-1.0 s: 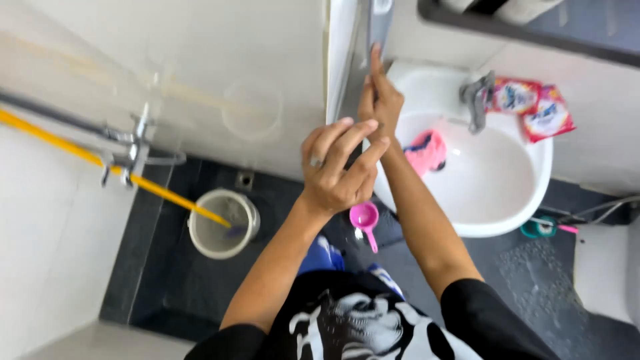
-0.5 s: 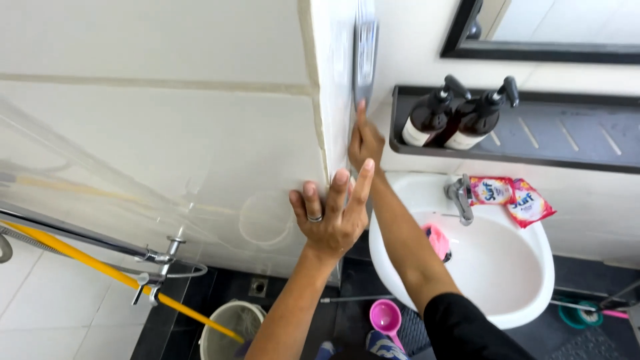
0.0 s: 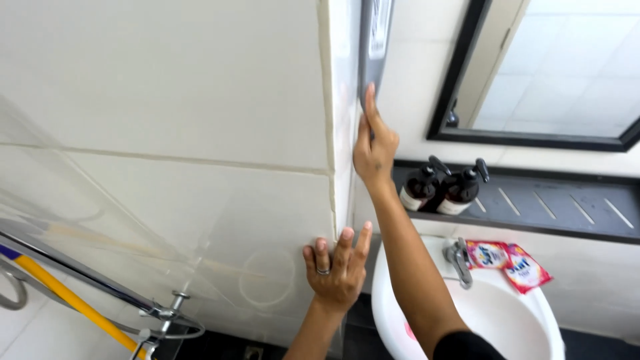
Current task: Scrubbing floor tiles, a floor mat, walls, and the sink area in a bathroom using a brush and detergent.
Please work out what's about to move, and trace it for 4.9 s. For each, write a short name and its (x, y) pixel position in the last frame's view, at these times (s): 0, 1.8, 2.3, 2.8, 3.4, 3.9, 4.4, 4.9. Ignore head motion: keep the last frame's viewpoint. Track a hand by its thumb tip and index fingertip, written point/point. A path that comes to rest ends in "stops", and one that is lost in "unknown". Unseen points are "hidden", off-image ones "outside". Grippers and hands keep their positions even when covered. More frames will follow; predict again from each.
gray scrub brush with white bristles: (376, 42) outside outside outside (366, 68) (366, 91) (362, 123) (356, 159)
right hand: (366, 120)/(372, 90) outside outside (358, 38)/outside (356, 135)/(360, 111) (356, 154)/(360, 134) (355, 178)/(358, 160) (352, 203)/(357, 186)

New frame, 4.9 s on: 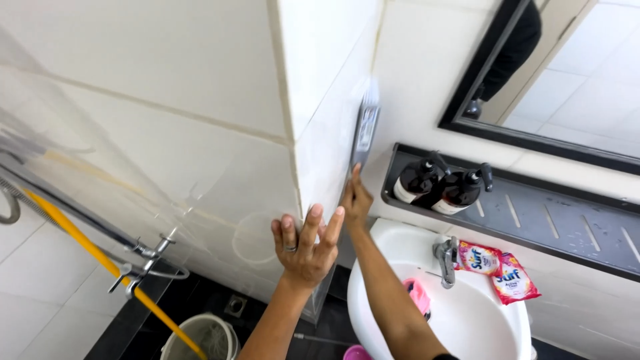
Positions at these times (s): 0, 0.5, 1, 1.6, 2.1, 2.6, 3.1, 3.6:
gray scrub brush with white bristles: (365, 133) (360, 161) (353, 196) (362, 229) (347, 291) (228, 329) (201, 359) outside
left hand: (320, 219)/(344, 208) (321, 217)/(342, 210) (331, 213)/(342, 209) (304, 236)/(299, 208) (243, 259)/(245, 237) (219, 335)/(224, 330) outside outside
right hand: (351, 179)/(360, 162) (348, 197)/(355, 180) (334, 236)/(344, 220) (350, 285)/(362, 264) (320, 319)/(339, 309) outside/(264, 358) outside outside

